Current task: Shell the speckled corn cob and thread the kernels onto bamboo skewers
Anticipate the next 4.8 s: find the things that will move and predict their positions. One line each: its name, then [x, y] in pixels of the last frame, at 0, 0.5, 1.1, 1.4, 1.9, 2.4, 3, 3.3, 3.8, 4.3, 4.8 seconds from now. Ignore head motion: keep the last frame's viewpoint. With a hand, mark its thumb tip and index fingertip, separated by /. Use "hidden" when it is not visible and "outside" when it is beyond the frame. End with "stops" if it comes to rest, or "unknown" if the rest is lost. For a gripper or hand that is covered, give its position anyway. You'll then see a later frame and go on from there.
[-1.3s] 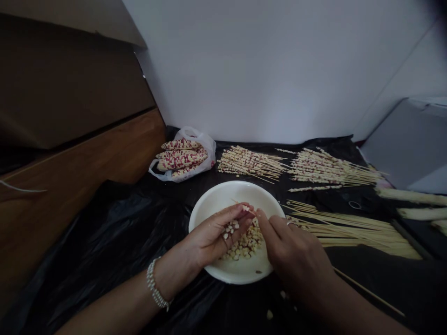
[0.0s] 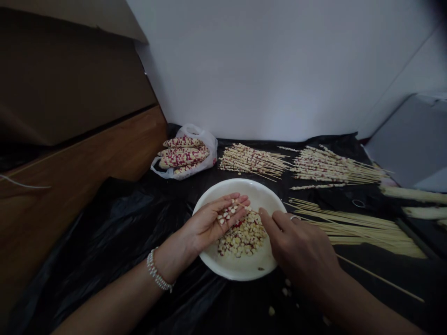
bamboo skewer: [341, 257] [342, 257] [341, 265] [346, 261] [346, 259] [347, 258] [341, 266] [343, 264] stops

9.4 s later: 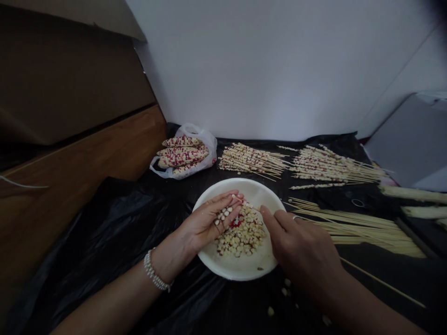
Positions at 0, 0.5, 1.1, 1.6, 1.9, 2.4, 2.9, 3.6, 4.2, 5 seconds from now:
bamboo skewer: [344, 260] [342, 260] [335, 263] [246, 206] [253, 224] [253, 237] [244, 228] [253, 213] [255, 197] [261, 199]
handful of corn kernels: [223, 215] [224, 216] [225, 217] [223, 215] [216, 187] [225, 176] [232, 191] [247, 220] [231, 214] [228, 213]
left hand: [233, 199]/[236, 192] [235, 202]/[237, 194] [234, 203]/[238, 197] [227, 194]/[233, 191] [218, 167]/[226, 167] [220, 150]/[229, 164] [226, 167]/[233, 181] [246, 190]/[261, 207] [233, 186]/[245, 183] [234, 198]/[241, 189]
right hand: [278, 227]/[264, 210] [277, 227]/[262, 209] [275, 229]/[260, 210] [275, 228]/[258, 211] [272, 249]/[257, 239] [265, 270]/[249, 268] [256, 270]/[242, 277] [281, 249]/[270, 259] [277, 211]/[263, 194] [279, 211]/[267, 197]

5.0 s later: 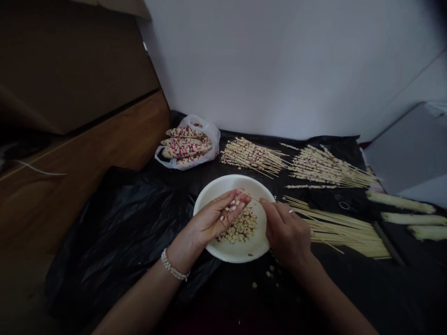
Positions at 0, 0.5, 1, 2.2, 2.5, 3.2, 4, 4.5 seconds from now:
bamboo skewer: [257, 201] [252, 205] [255, 202] [319, 238] stops
handful of corn kernels: [228, 210] [221, 212] stops
left hand: [234, 197]/[240, 190] [230, 196]/[240, 191] [230, 197]/[237, 188] [233, 195]/[236, 190] [232, 195]/[234, 189] stops
right hand: [271, 212]/[262, 200] [264, 217]/[255, 204] [266, 216]/[258, 201] [269, 217]/[257, 202] stops

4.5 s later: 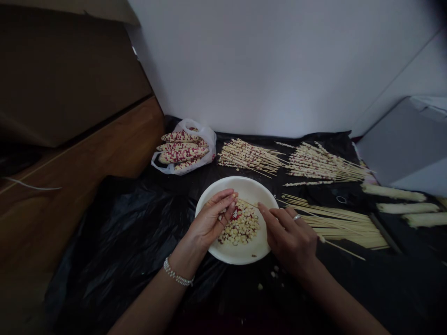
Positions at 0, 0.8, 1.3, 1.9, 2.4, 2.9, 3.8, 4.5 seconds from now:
left hand: [233, 200]/[231, 191] [236, 200]/[236, 194] [237, 201]/[237, 198] [233, 210]/[238, 194] [233, 200]/[236, 193] [232, 199]/[234, 194] [233, 201]/[234, 195] [234, 206]/[236, 193]

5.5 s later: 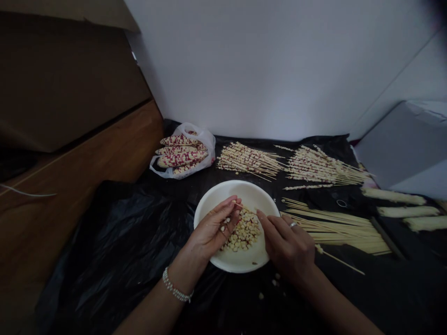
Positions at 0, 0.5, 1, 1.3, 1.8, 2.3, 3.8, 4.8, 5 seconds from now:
handful of corn kernels: [226, 223] [225, 222] [225, 223] [226, 225] [230, 232] [224, 227] stops
left hand: [234, 207]/[235, 198] [233, 207]/[233, 199] [234, 206]/[235, 200] [237, 208]/[238, 203] [243, 214]/[245, 211] [234, 212]/[238, 200] [233, 207]/[235, 200] [236, 208]/[238, 203] [237, 210]/[239, 205]

